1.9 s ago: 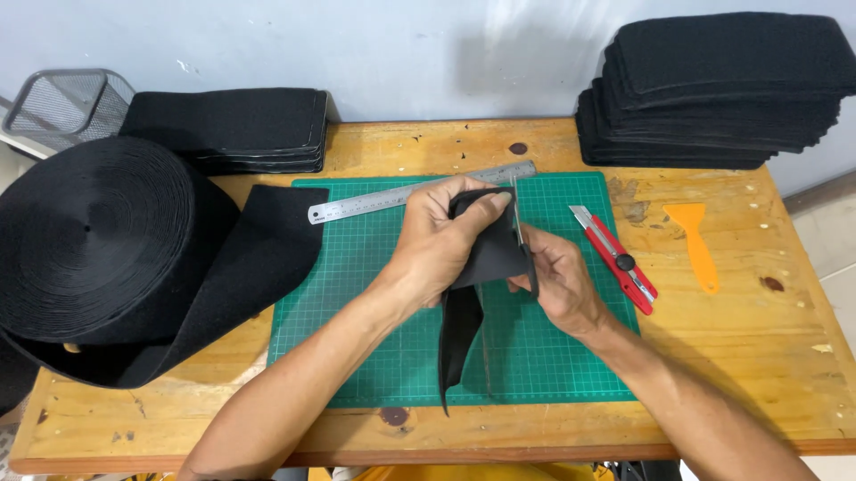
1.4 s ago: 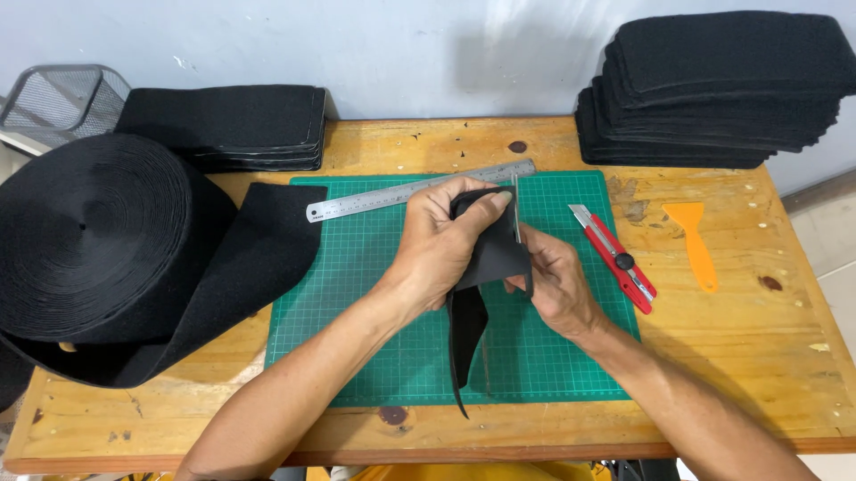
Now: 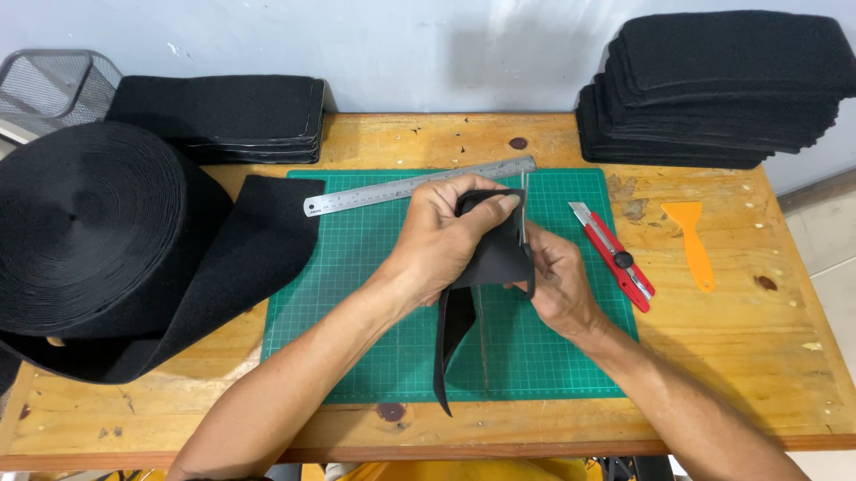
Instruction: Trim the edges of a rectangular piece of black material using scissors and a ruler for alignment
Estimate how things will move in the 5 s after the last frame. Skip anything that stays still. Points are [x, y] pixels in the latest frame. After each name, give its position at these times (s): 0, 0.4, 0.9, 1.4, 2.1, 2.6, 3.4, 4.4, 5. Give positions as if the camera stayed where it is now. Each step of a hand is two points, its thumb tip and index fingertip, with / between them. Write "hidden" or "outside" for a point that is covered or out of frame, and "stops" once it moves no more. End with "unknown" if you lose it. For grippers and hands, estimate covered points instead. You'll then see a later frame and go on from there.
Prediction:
black rectangular fabric piece: [473, 274] [464, 272] [451, 272] [437, 270] [421, 264] [411, 264] [400, 264] [396, 262] [401, 255]
black-handled scissors: [524, 238] [521, 234] [518, 234] [511, 236] [506, 238] [501, 241] [494, 244] [492, 247] [520, 225]
left hand: [508, 197]/[515, 194] [509, 200]/[516, 195] [503, 206]/[512, 200] [489, 211]/[500, 207] [484, 206]/[493, 205] [478, 209]/[487, 209] [468, 215]/[477, 216] [463, 224]/[470, 224] [463, 205]/[472, 206]
right hand: [495, 258]/[499, 267] [498, 261]/[502, 268] [500, 260]/[496, 275] [498, 268]/[498, 286] [498, 269]/[501, 286] [495, 276]/[503, 290] [487, 279]/[501, 293] [488, 281]/[507, 299] [508, 254]/[517, 275]

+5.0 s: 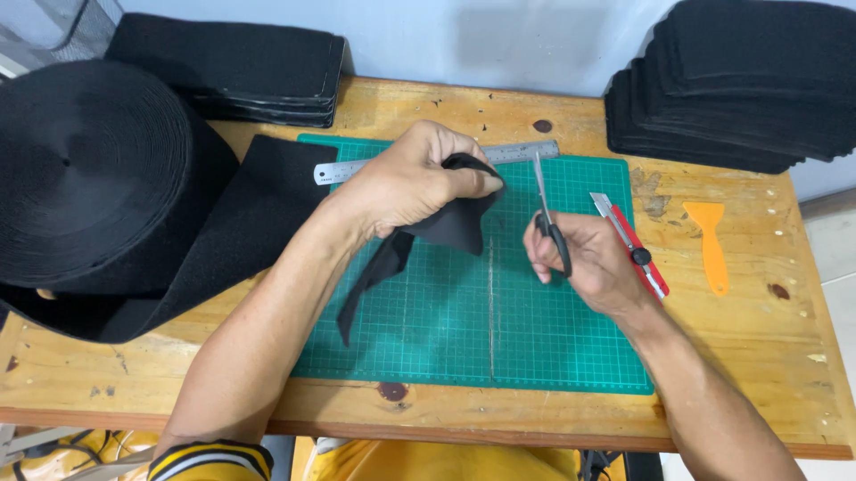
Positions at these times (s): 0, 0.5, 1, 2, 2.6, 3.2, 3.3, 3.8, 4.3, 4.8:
black rectangular fabric piece: [419, 231] [484, 247] [499, 253] [495, 251] [495, 251] [484, 248] [483, 246] [474, 243] [464, 245] [459, 247]
left hand: [489, 183]/[498, 185] [536, 172]/[538, 170] [540, 172]/[543, 172] [535, 171]/[539, 170] [532, 170]/[538, 171] [528, 172]/[533, 169] [528, 171]/[532, 169] [524, 169]/[530, 163] [520, 174]/[530, 168] [516, 179]/[528, 173]
right hand: [531, 239]/[537, 261] [537, 234]/[524, 248] [520, 245]/[521, 245] [517, 244]/[519, 250] [515, 241]/[518, 250] [519, 240]/[520, 253] [520, 241]/[519, 256] [524, 246]/[524, 265] stops

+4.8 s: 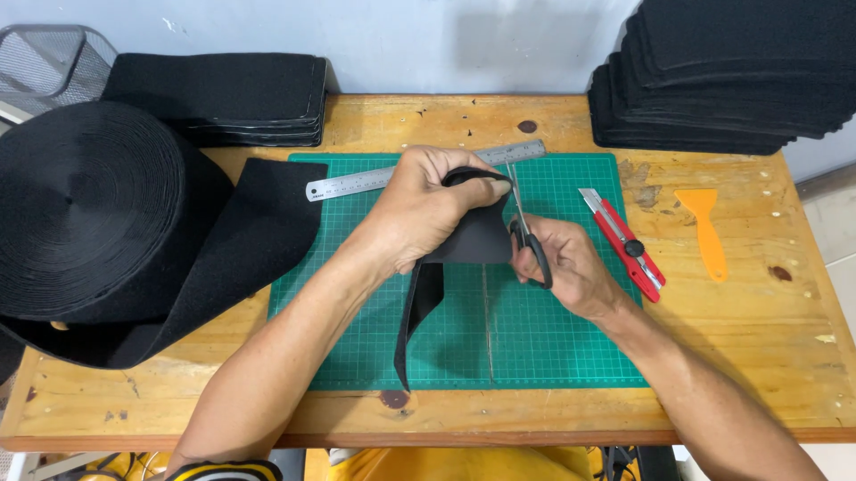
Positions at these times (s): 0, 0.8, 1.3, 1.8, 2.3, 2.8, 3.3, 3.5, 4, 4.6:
black rectangular fabric piece: [445, 255] [444, 255] [438, 252] [436, 251] [428, 246] [452, 235] [481, 249] stops
black-handled scissors: [522, 219] [520, 220] [517, 220] [516, 220] [516, 219] [548, 195] [526, 217] stops
left hand: [495, 185]/[507, 179] [494, 185]/[505, 181] [489, 186]/[501, 178] [488, 186]/[499, 181] [481, 188]/[494, 177] [493, 163]/[496, 163] [512, 165]/[511, 172] [507, 164]/[510, 169] [502, 161]/[505, 164] [500, 164]/[506, 165]
right hand: [513, 249]/[513, 266] [509, 252]/[510, 267] [505, 251]/[516, 275] [507, 253]/[515, 274] [501, 255]/[524, 273] [524, 220]/[522, 245] [498, 245]/[503, 252] [499, 246]/[505, 254] [505, 244]/[510, 258] [499, 247]/[512, 259]

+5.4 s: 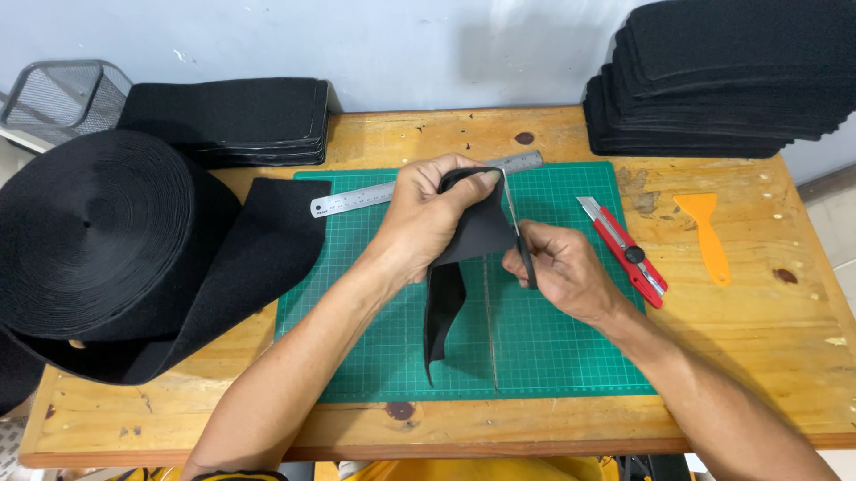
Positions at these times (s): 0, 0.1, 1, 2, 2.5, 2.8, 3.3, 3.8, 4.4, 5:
black rectangular fabric piece: [459, 254] [458, 254] [462, 268] [437, 186] [468, 243] [487, 261] [489, 262] [489, 244] [494, 255] [488, 257]
black-handled scissors: [516, 227] [515, 227] [629, 146] [520, 207] [554, 191] [550, 186] [560, 184] [556, 201] [525, 218] [525, 219]
left hand: [488, 178]/[493, 176] [487, 178]/[494, 176] [499, 199]/[498, 207] [393, 114]/[373, 117] [491, 193]/[475, 174] [510, 235]/[504, 209] [532, 241]/[526, 224] [503, 174]/[500, 177] stops
right hand: [496, 254]/[517, 273] [496, 256]/[514, 275] [595, 169]/[608, 169] [513, 248]/[526, 230] [532, 213]/[544, 230] [528, 221]/[553, 198] [526, 219]/[561, 197] [543, 227]/[541, 238] [511, 244]/[531, 269] [508, 242]/[528, 267]

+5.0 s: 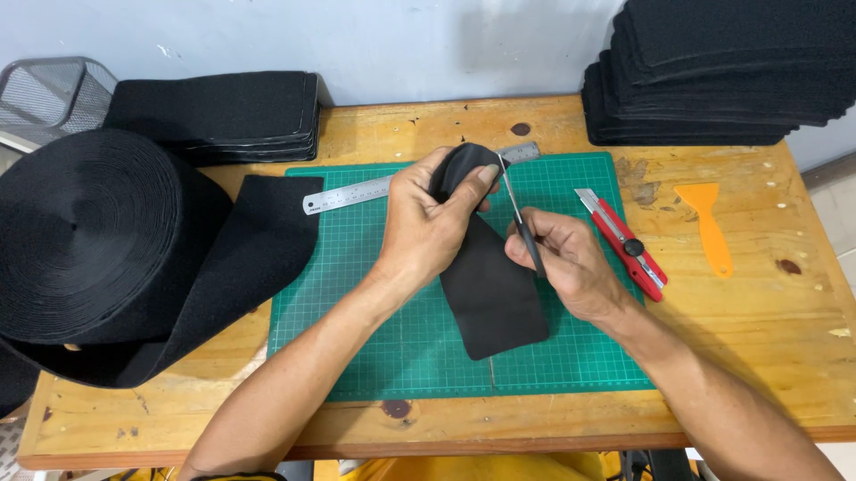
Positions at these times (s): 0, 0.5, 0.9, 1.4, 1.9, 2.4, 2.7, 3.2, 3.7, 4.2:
black rectangular fabric piece: [479, 254] [485, 259] [485, 258] [488, 260] [482, 253] [484, 269] [485, 276] [483, 273] [460, 266] [457, 263]
left hand: [490, 167]/[495, 174] [495, 173]/[498, 179] [493, 169]/[499, 176] [493, 172]/[498, 178] [498, 169]/[491, 152] [496, 177]/[485, 175] stops
right hand: [501, 238]/[522, 263] [504, 237]/[523, 262] [504, 236]/[521, 261] [506, 239]/[522, 263] [510, 237]/[524, 259] [509, 240]/[520, 261] [499, 239]/[504, 263] [499, 245]/[501, 267] [508, 250]/[511, 265] [509, 246]/[514, 264]

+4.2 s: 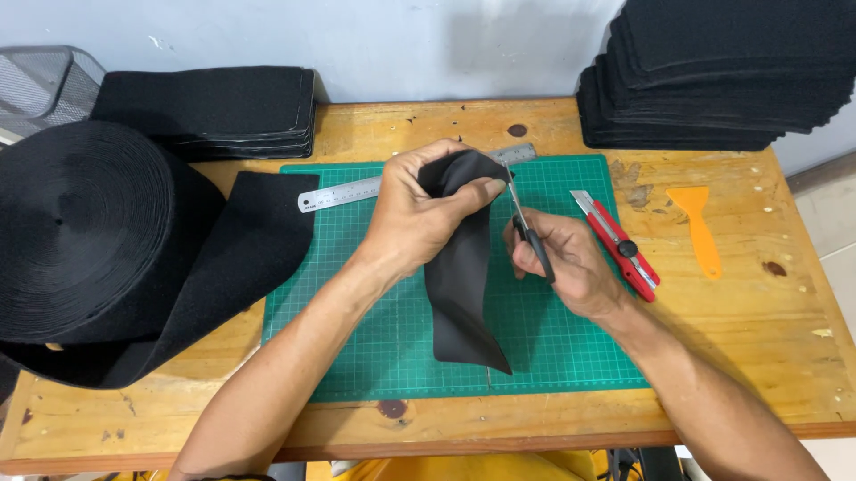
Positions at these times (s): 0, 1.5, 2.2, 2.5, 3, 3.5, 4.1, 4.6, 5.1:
black rectangular fabric piece: [459, 262] [456, 264] [479, 311] [491, 303] [492, 302] [486, 302] [473, 300] [455, 297] [448, 291]
left hand: [498, 182]/[493, 173] [495, 182]/[493, 181] [508, 186]/[498, 201] [515, 185]/[507, 202] [505, 185]/[503, 197] [506, 184]/[501, 198] [508, 188]/[499, 202] [501, 188]/[493, 199] [500, 183]/[493, 201]

